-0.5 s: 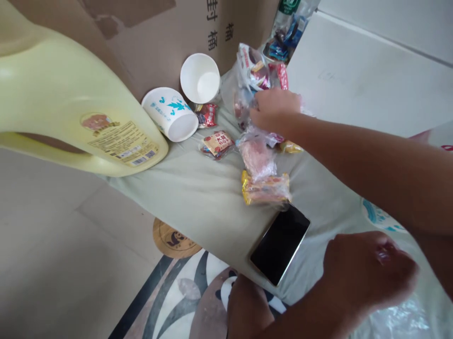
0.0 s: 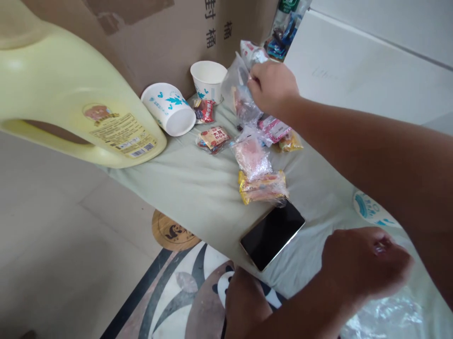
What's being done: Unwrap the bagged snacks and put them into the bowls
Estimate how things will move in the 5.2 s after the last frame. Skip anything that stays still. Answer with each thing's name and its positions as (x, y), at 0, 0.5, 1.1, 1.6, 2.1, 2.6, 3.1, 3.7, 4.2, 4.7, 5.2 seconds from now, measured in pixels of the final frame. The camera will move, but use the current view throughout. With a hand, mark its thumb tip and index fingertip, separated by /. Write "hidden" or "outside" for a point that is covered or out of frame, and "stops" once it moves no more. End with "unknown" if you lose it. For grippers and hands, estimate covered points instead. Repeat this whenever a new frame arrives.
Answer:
clear plastic bag: (386, 315) (423, 328) outside outside outside (446, 314) (436, 299) outside outside outside outside
clear plastic bowl: (239, 89) (282, 20) outside stops
left hand: (402, 260)/(393, 267) (430, 270)/(419, 279) outside outside outside/(409, 254) (425, 262)/(391, 240) (400, 262)/(396, 249) (450, 276)/(422, 272) outside outside/(448, 290) outside/(432, 276)
right hand: (253, 80)/(251, 82) (350, 15)/(343, 32) outside outside outside outside outside outside outside/(452, 322) outside outside

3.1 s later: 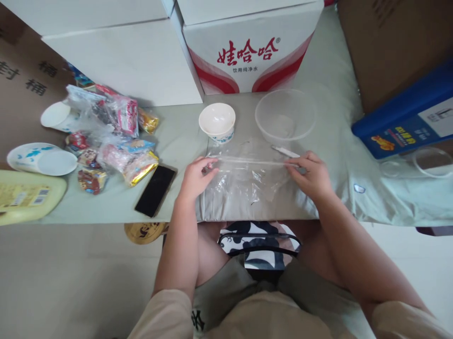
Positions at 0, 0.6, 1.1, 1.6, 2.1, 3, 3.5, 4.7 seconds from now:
clear plastic bag: (248, 177) (243, 219) (247, 219) (254, 165) (254, 174) (257, 165) (270, 158) hidden
left hand: (217, 169)/(218, 162) (227, 162)/(222, 169) (246, 164)/(238, 167) (253, 170)/(252, 167) (225, 152)/(228, 167) (245, 162)/(242, 160) (236, 159)/(227, 153) (220, 162)/(218, 167)
right hand: (287, 166)/(284, 162) (285, 162)/(278, 169) (245, 198)/(240, 186) (258, 164)/(260, 164) (274, 173)/(282, 181) (269, 166)/(273, 168) (272, 166)/(281, 156) (211, 140)/(219, 138)

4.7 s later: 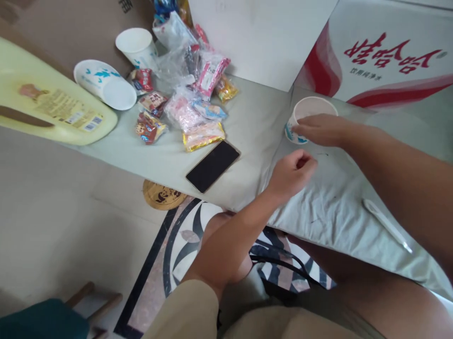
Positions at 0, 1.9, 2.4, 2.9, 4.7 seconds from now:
white paper cup with blue print: (105, 84) (105, 84) (103, 93) (122, 94) (340, 115)
yellow snack packets: (204, 137) (204, 137) (204, 137) (204, 137) (261, 125)
clear plastic snack bag: (204, 134) (204, 134) (204, 134) (204, 134) (257, 112)
left hand: (314, 162)/(311, 168) (322, 188)/(321, 191) unknown

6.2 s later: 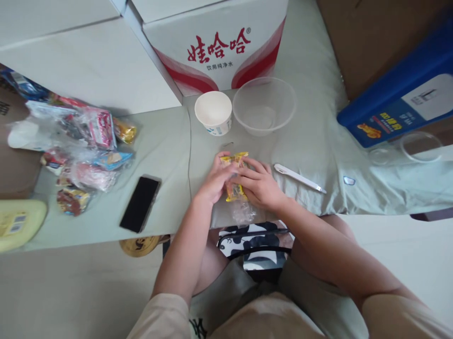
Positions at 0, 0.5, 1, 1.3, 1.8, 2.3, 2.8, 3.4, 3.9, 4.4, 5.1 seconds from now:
yellow snack packets: (236, 177) (224, 173) (241, 163) (232, 163) (240, 177) (241, 180) (250, 206) (243, 168) (243, 176) (245, 180) (253, 182)
clear plastic snack bag: (239, 190) (227, 179) (243, 163) (234, 162) (241, 176) (244, 179) (251, 204) (244, 164) (245, 175) (239, 178) (246, 182)
white utility knife: (299, 178) (299, 178) (299, 178) (280, 171) (299, 171) (287, 171) (268, 188) (293, 161) (293, 151) (284, 154) (284, 154)
left hand: (235, 160)/(230, 154) (228, 162)/(216, 155) (247, 185)/(235, 155) (236, 167)/(220, 154) (240, 177)/(234, 161) (243, 180)/(237, 164) (256, 197)/(258, 176) (231, 159)/(230, 154) (222, 167)/(220, 160) (224, 168)/(214, 150) (237, 179)/(238, 176)
right hand: (243, 183)/(228, 181) (234, 196)/(234, 191) (248, 173)/(251, 173) (278, 164)/(281, 160) (304, 152)/(300, 158) (293, 159)/(292, 158) (267, 179)/(270, 175) (288, 170)/(281, 167) (288, 171)/(278, 169) (249, 193)/(246, 174) (260, 198)/(255, 197)

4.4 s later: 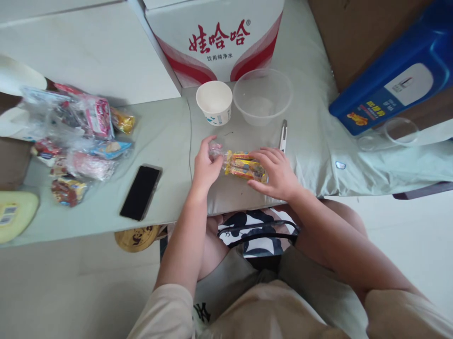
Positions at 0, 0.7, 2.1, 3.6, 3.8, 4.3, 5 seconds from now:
yellow snack packets: (245, 166) (252, 169) (261, 155) (252, 104) stops
clear plastic snack bag: (239, 165) (245, 170) (233, 184) (233, 151) (237, 158) (208, 192) (238, 163)
left hand: (225, 154)/(215, 137) (237, 166)/(238, 163) (241, 154)/(236, 160) (220, 153)/(215, 155) (226, 154)/(223, 156) (203, 170)/(202, 171) (209, 159)/(204, 155)
right hand: (249, 176)/(246, 160) (260, 182)/(254, 182) (250, 168)/(255, 154) (253, 113)/(255, 87) (247, 150)/(244, 146) (236, 180)/(243, 179) (268, 141)/(271, 148)

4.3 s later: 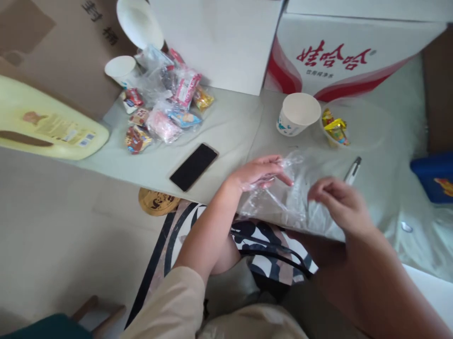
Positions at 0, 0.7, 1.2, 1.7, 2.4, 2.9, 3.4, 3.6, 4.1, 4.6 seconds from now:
clear plastic snack bag: (280, 191) (310, 176) (303, 176) (305, 174) (312, 185) (305, 186) (301, 182) (314, 180) (318, 199) (335, 243)
left hand: (288, 170)/(278, 170) (284, 161)/(276, 155) (271, 137)/(260, 143) (274, 150)/(260, 140) (289, 168)/(276, 153) (283, 160)/(278, 147) (271, 157)/(271, 156) (284, 161)/(274, 160) (284, 150)/(272, 154) (301, 177)/(288, 176)
right hand: (308, 191)/(311, 193) (356, 168)/(352, 176) (345, 173)/(353, 161) (369, 171)/(385, 169) (371, 177)/(372, 175) (368, 176)/(368, 175) (351, 178)/(347, 177) (368, 178)/(364, 180) (371, 188)/(351, 183) (320, 198)/(306, 194)

